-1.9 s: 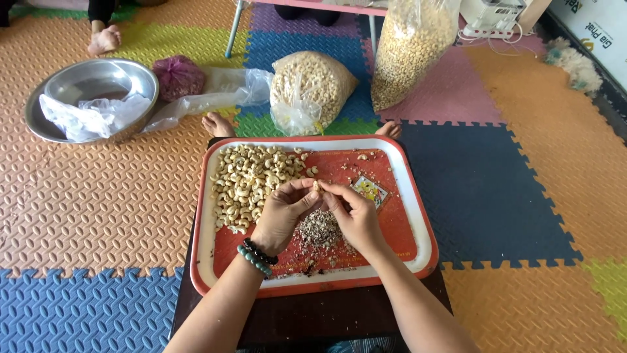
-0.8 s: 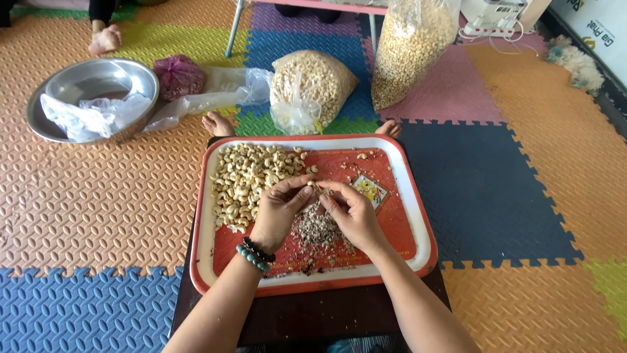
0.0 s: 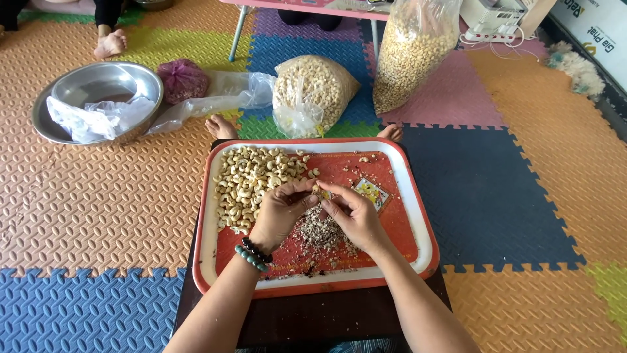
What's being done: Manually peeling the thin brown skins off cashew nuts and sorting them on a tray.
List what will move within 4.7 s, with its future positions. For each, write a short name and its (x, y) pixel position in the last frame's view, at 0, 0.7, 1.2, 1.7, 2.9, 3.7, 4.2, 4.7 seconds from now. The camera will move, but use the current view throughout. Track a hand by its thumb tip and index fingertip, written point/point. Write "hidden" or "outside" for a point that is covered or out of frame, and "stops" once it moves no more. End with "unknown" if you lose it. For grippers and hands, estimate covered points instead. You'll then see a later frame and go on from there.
left hand: (317, 198)/(313, 184) (316, 197)/(314, 184) (314, 193)/(316, 184) (305, 188)/(308, 179) (316, 198)/(316, 186) stops

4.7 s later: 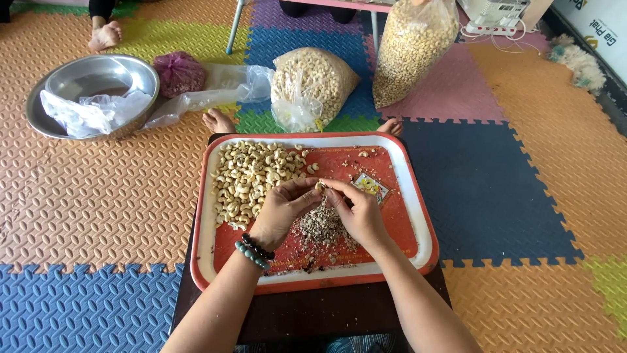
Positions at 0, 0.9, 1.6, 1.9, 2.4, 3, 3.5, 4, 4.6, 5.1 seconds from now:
left hand: (318, 193)/(315, 182) (282, 178)/(286, 165) (313, 187)/(315, 176) (306, 182)/(311, 178) (316, 189)/(315, 181) (312, 187)/(312, 178) (319, 193)/(315, 181) stops
right hand: (329, 189)/(323, 180) (373, 168)/(380, 141) (318, 182)/(328, 146) (328, 186)/(327, 163) (324, 191)/(322, 173) (329, 191)/(326, 175) (327, 196)/(322, 180) stops

